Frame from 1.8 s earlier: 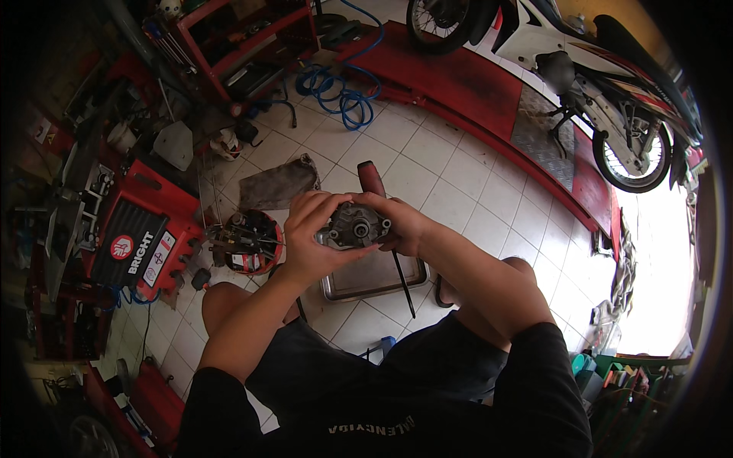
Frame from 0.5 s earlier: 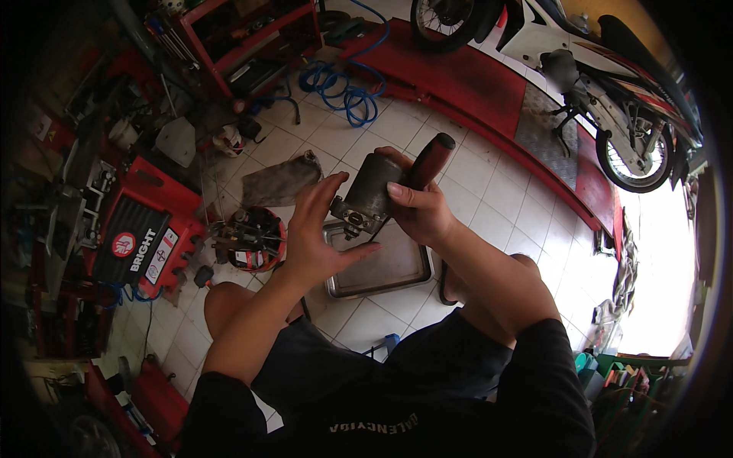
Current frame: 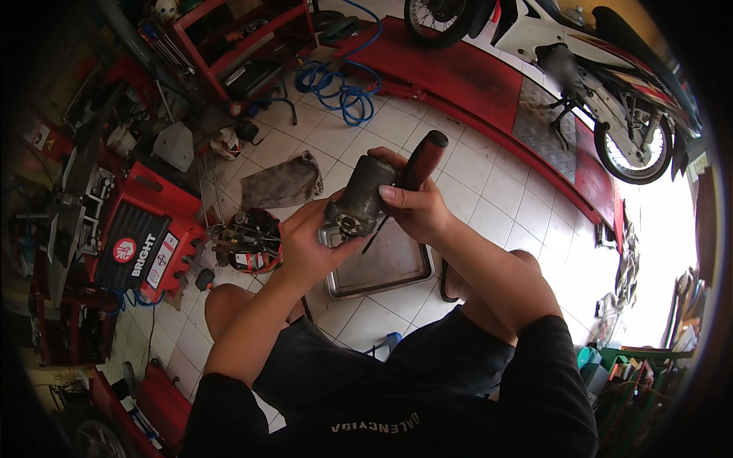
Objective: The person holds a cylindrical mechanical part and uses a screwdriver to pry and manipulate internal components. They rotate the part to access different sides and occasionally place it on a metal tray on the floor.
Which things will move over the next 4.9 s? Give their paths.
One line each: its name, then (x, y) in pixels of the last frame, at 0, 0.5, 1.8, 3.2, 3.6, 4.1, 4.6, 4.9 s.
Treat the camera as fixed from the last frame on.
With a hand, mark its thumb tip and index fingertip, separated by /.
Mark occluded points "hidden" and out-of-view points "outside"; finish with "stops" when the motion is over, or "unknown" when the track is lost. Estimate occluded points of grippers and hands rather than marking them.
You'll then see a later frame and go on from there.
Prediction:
cylindrical metal starter motor: (362, 196) (361, 191) (365, 200) (371, 267) (371, 270) (371, 266) (366, 264) (361, 262)
long red-handled screwdriver: (403, 190) (408, 188) (408, 195) (383, 246) (369, 250) (374, 243) (378, 197) (390, 192)
left hand: (363, 235)/(343, 196) (355, 221)/(346, 199) (348, 223)/(349, 211) (362, 289)/(366, 269) (363, 289)/(366, 276) (363, 286)/(365, 269) (353, 287)/(347, 256) (351, 290)/(346, 258)
right hand: (382, 192)/(369, 154) (370, 182)/(374, 154) (376, 185)/(387, 193) (371, 261)/(385, 260) (364, 262)/(378, 262) (366, 253)/(381, 251) (375, 199)/(378, 196) (415, 216)/(393, 183)

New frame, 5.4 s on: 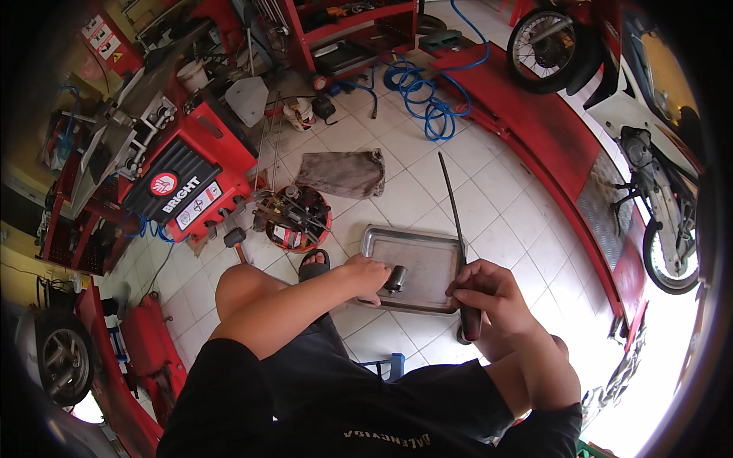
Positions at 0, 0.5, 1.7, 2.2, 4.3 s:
long red-handled screwdriver: (462, 252) (487, 248) (448, 259) (478, 248) (494, 237)
left hand: (373, 304)/(381, 274) (383, 309)/(394, 278) (379, 309)/(390, 277) (425, 271)/(418, 256) (383, 207)/(422, 219)
right hand: (463, 294)/(458, 278) (480, 274)/(473, 273) (436, 285)/(435, 286) (464, 258)/(463, 268) (505, 232)/(475, 242)

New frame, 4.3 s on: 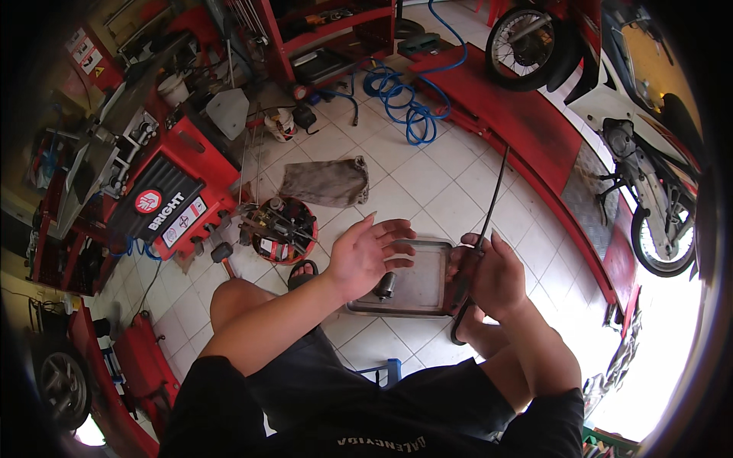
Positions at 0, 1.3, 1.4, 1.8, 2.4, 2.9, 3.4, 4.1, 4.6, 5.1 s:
long red-handled screwdriver: (481, 238) (479, 240) (466, 244) (472, 241) (476, 238) (461, 242) (465, 241) (458, 244) (451, 246) (428, 259)
right hand: (492, 232)/(463, 244) (492, 243)/(461, 247) (478, 245)/(450, 252) (478, 249)/(452, 250) (472, 254)/(451, 253) (461, 256)/(443, 258) (460, 257)/(442, 257) (454, 259)/(438, 259) (447, 267)/(434, 263) (429, 288)/(419, 279)

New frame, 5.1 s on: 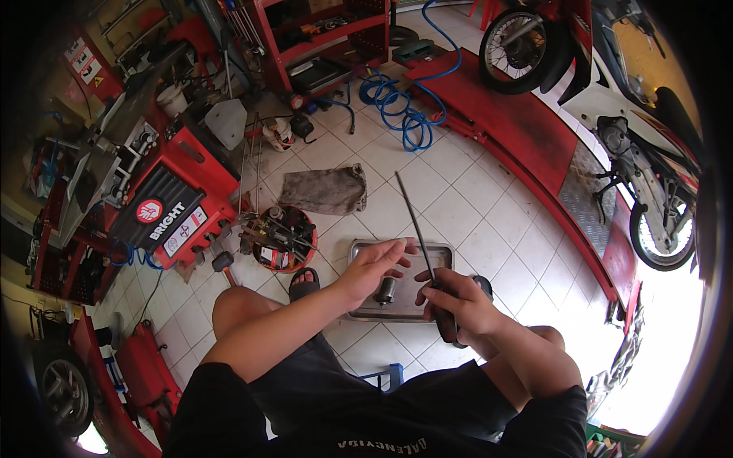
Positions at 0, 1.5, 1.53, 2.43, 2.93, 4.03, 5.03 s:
long red-handled screwdriver: (427, 262) (394, 256) (394, 257) (396, 254) (404, 262) (397, 255) (401, 254)
left hand: (400, 246)/(415, 248) (373, 221)/(384, 231) (374, 222)/(384, 231) (389, 236)/(394, 242) (402, 249)/(406, 257) (397, 243)/(401, 250) (397, 239)/(402, 245)
right hand: (429, 291)/(419, 282) (413, 298)/(408, 276) (412, 298)/(407, 277) (412, 297)/(411, 273) (416, 294)/(411, 271) (407, 293)/(411, 276) (408, 287)/(408, 276)

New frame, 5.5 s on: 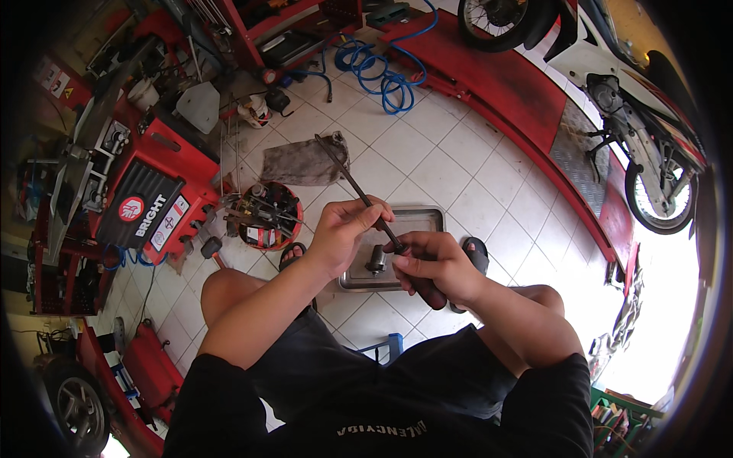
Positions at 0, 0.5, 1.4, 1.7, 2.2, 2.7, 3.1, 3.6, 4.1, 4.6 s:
cylindrical metal starter motor: (377, 259) (377, 259) (377, 259) (382, 255) (394, 229) (357, 208) (366, 208) (406, 245) (388, 234) (361, 213)
long red-handled screwdriver: (387, 229) (411, 220) (457, 212) (463, 212) (469, 186) (404, 253) (419, 232) (444, 227) (419, 236) (401, 258)
left hand: (377, 208)/(387, 217) (398, 218)/(406, 215) (369, 269)/(355, 256) (387, 270)/(370, 260) (386, 232)/(390, 234) (327, 191)/(358, 198) (344, 205)/(365, 194) (384, 259)/(417, 217) (349, 198)/(374, 198) (327, 170)/(358, 181)
right hand: (399, 259)/(388, 252) (416, 225)/(408, 249) (466, 232)/(463, 212) (477, 240)/(464, 226) (478, 192)/(460, 194) (420, 268)/(415, 277) (421, 245)/(416, 252) (406, 253)/(412, 247) (391, 257)/(401, 246) (410, 267)/(408, 296)

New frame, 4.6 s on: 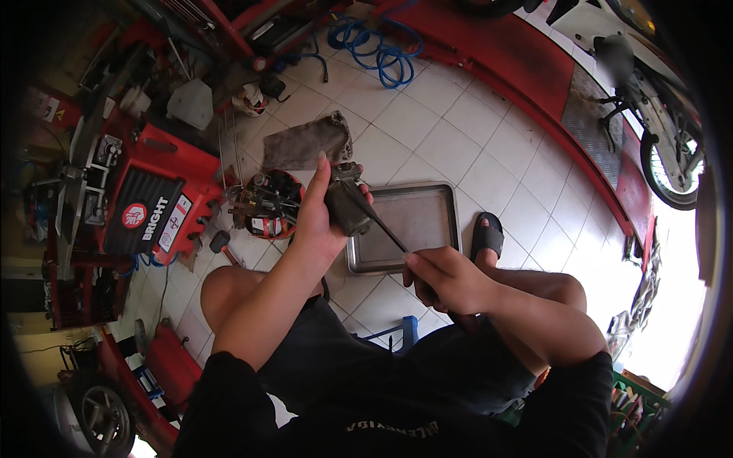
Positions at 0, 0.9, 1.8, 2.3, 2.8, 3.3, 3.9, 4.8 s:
cylindrical metal starter motor: (347, 203) (348, 204) (341, 202) (342, 203) (347, 199) (354, 204) (372, 234) (370, 249)
long red-handled screwdriver: (401, 246) (404, 244) (401, 226) (396, 252) (401, 249) (404, 258) (391, 302) (382, 320)
left hand: (314, 156)/(351, 164) (319, 158)/(352, 170) (321, 163)/(321, 172) (332, 159)/(331, 168) (334, 156)/(341, 170) (349, 162)/(348, 173) (385, 191)/(380, 203) (384, 205)/(381, 219)
right hand: (410, 256)/(411, 287) (410, 254)/(414, 283) (412, 245)/(421, 246) (395, 257)/(390, 273) (401, 243)/(397, 267) (404, 243)/(393, 263) (384, 288)/(379, 287) (373, 300)/(373, 302)

